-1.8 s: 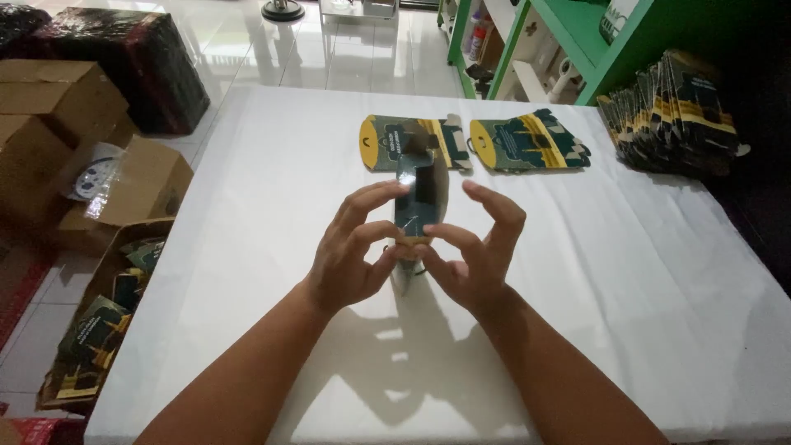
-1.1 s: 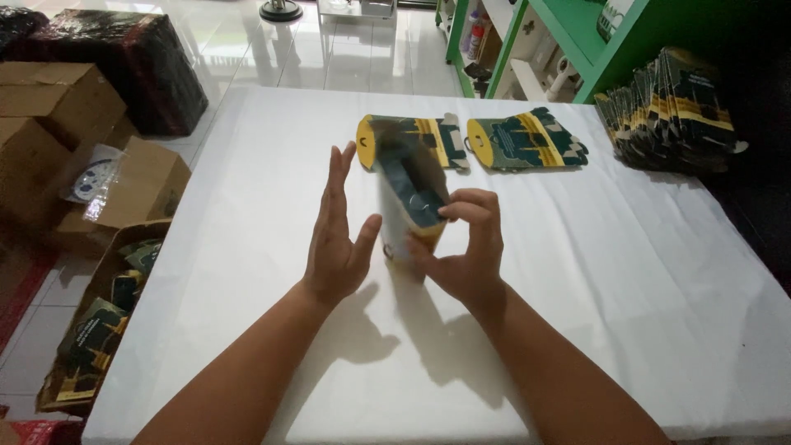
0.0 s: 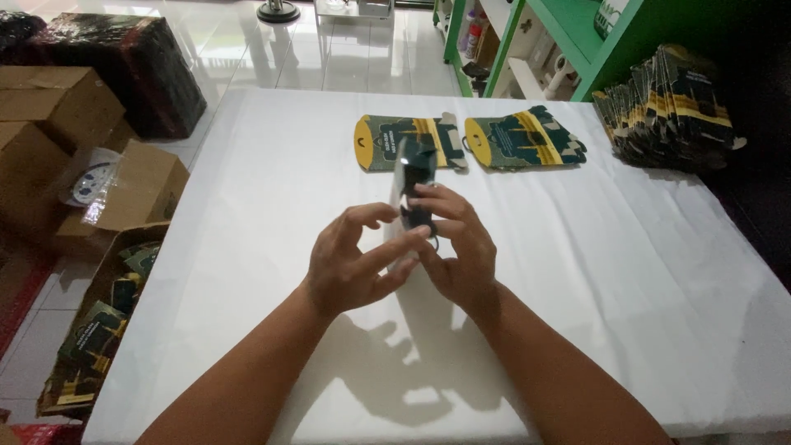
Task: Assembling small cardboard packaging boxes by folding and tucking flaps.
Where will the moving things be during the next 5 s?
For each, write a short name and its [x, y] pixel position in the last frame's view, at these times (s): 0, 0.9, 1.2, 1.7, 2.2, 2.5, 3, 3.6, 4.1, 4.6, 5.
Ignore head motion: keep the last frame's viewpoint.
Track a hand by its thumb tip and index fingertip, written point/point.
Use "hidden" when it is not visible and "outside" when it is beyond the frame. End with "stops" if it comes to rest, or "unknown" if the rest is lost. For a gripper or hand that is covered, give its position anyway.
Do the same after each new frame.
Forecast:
green and yellow cardboard gift box: [415, 198] [410, 197] [410, 197] [407, 197] [400, 185] [411, 202] [411, 214] [413, 215] [407, 213] [398, 213] [400, 213]
left hand: [414, 252]/[425, 234] [413, 244]/[414, 225] [405, 237]/[408, 224] [402, 239]/[400, 226] [376, 209]/[359, 187] [385, 224]/[377, 199] [398, 241]/[383, 223] [398, 239]/[379, 236] [392, 234]/[377, 217] [401, 234]/[402, 214] [406, 236]/[407, 215]
right hand: [407, 233]/[412, 224] [413, 223]/[421, 218] [411, 229]/[412, 224] [407, 233]/[409, 221] [442, 251]/[457, 186] [443, 220]/[430, 200] [410, 221]/[421, 227] [409, 224]/[425, 234] [442, 219]/[418, 209] [413, 226]/[408, 201] [414, 221]/[416, 209]

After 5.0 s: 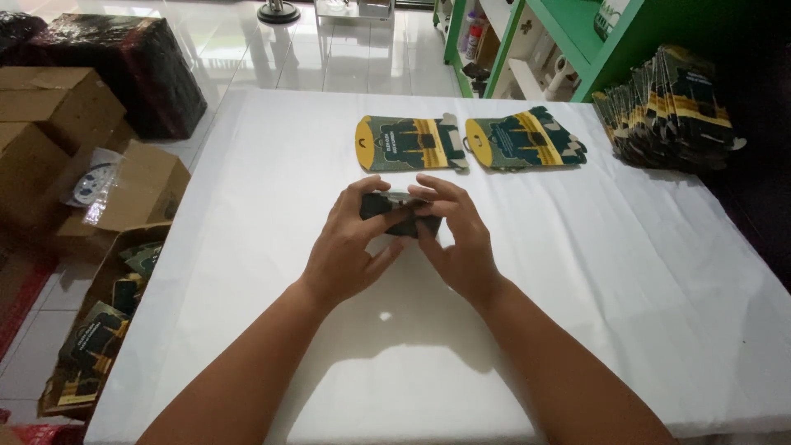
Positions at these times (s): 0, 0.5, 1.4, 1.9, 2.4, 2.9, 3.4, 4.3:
green and yellow cardboard gift box: [400, 214] [393, 214] [395, 192] [394, 194] [390, 196] [395, 216] [411, 229] [410, 226]
left hand: [407, 237]/[408, 216] [408, 236]/[402, 227] [389, 223]/[379, 179] [369, 207]/[367, 188] [361, 196]/[343, 174] [415, 265]/[391, 204] [416, 282]/[409, 237] [416, 273]/[398, 227]
right hand: [415, 221]/[417, 210] [409, 226]/[402, 211] [425, 208]/[424, 182] [426, 210]/[431, 185] [407, 227]/[454, 180] [429, 257]/[406, 218] [427, 247]/[425, 208] [415, 230]/[426, 197]

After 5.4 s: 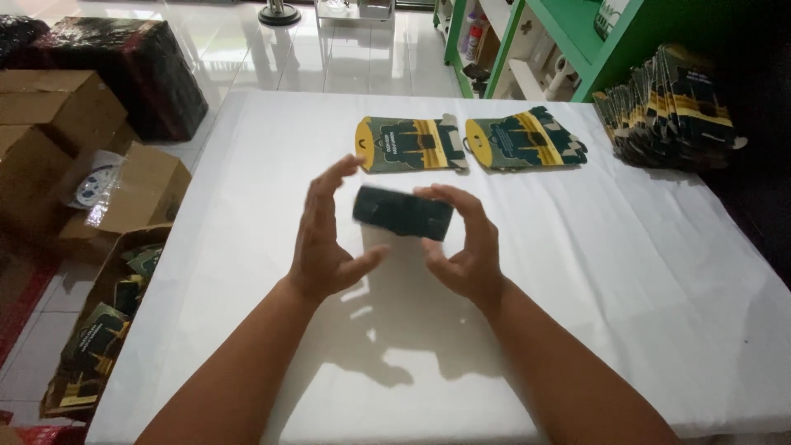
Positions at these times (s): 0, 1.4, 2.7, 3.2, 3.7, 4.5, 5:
green and yellow cardboard gift box: [402, 214] [406, 189] [382, 211] [397, 228] [387, 207] [393, 209] [394, 213]
left hand: [393, 249]/[354, 166] [376, 214]/[341, 175] [404, 250]/[353, 165] [411, 263]/[381, 179] [403, 241]/[352, 172] [371, 208]/[356, 188] [372, 207]/[355, 190]
right hand: [422, 237]/[436, 183] [429, 202]/[480, 168] [452, 200]/[440, 191] [435, 256]/[409, 217] [423, 214]/[417, 189] [427, 209]/[432, 190] [428, 209]/[433, 191]

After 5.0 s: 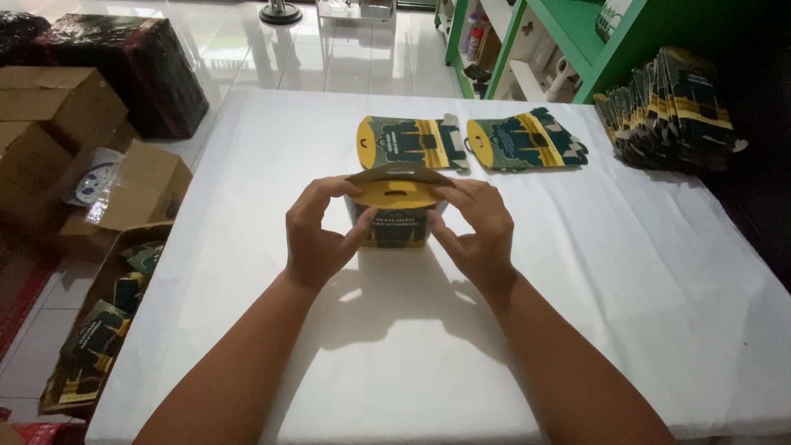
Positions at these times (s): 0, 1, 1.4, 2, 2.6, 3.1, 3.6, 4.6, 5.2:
green and yellow cardboard gift box: [395, 213] [398, 210] [402, 208] [408, 199] [22, 213] hidden hidden hidden hidden
green and yellow cardboard gift box: [409, 142] [409, 142] [409, 142] [409, 142] [409, 142] [409, 142] [409, 142] [405, 186] [407, 199]
left hand: [373, 207]/[356, 190] [397, 211]/[403, 188] [396, 205]/[401, 184] [384, 240]/[371, 205] outside [271, 182]/[251, 153] [399, 226]/[397, 217] [377, 200]/[363, 169] [415, 239]/[398, 178]
right hand: [429, 209]/[434, 191] [402, 224]/[404, 190] [435, 206]/[436, 189] [389, 238]/[411, 222] [403, 261]/[399, 242] [397, 251]/[399, 235] [417, 184]/[412, 159] [436, 219]/[437, 189] [416, 223]/[428, 174]

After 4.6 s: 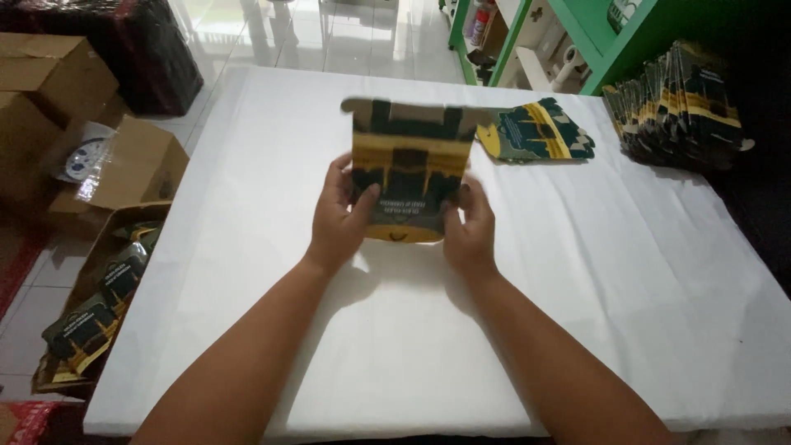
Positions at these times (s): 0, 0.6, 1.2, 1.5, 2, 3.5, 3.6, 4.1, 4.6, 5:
green and yellow cardboard gift box: [409, 173] [411, 187] [416, 186] [419, 191] [421, 200] [426, 198] [426, 198] [428, 194] [420, 194] [432, 183]
left hand: [381, 187]/[367, 154] [419, 229]/[403, 165] [433, 240]/[397, 161] [432, 248]/[386, 149] [401, 216]/[412, 207] [417, 231]/[420, 203] [421, 235]/[417, 200] [416, 233]/[422, 220] [385, 218]/[350, 136] [418, 225]/[414, 183]
right hand: [440, 208]/[443, 178] [420, 212]/[434, 162] [440, 206]/[476, 178] [441, 206]/[443, 185] [442, 215]/[428, 199] [432, 234]/[437, 213] [431, 230]/[426, 211] [420, 223]/[421, 221] [410, 233]/[442, 211] [449, 193]/[454, 181]

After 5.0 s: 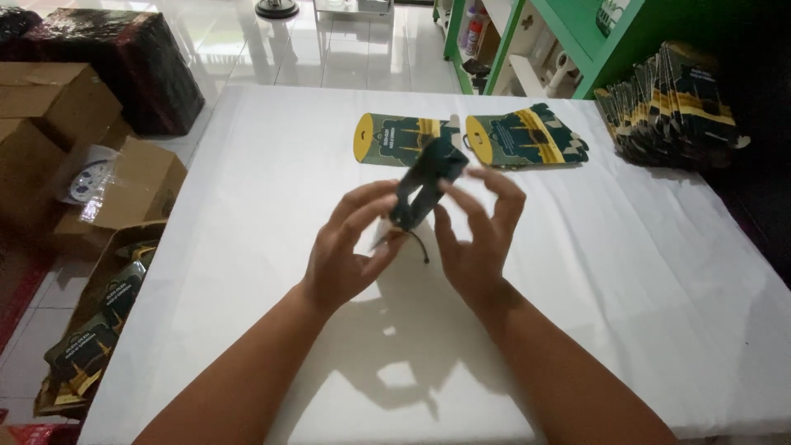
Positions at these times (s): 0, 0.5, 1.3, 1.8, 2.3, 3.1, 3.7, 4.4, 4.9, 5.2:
green and yellow cardboard gift box: [420, 192] [409, 191] [403, 193] [393, 184] [413, 209] [415, 211] [404, 209] [397, 210] [392, 202] [400, 196]
left hand: [407, 234]/[398, 193] [410, 238]/[417, 222] [408, 242]/[394, 227] [378, 211]/[354, 199] [400, 227]/[389, 216] [396, 232]/[382, 231] [393, 222]/[387, 202] [400, 230]/[404, 224] [396, 220]/[389, 221] [381, 212]/[371, 184]
right hand: [437, 201]/[440, 189] [415, 233]/[416, 217] [408, 246]/[391, 228] [443, 252]/[455, 191] [415, 218]/[421, 221] [417, 218]/[424, 228] [418, 222]/[417, 201] [411, 225]/[409, 207] [410, 225]/[411, 209] [419, 216]/[453, 180]

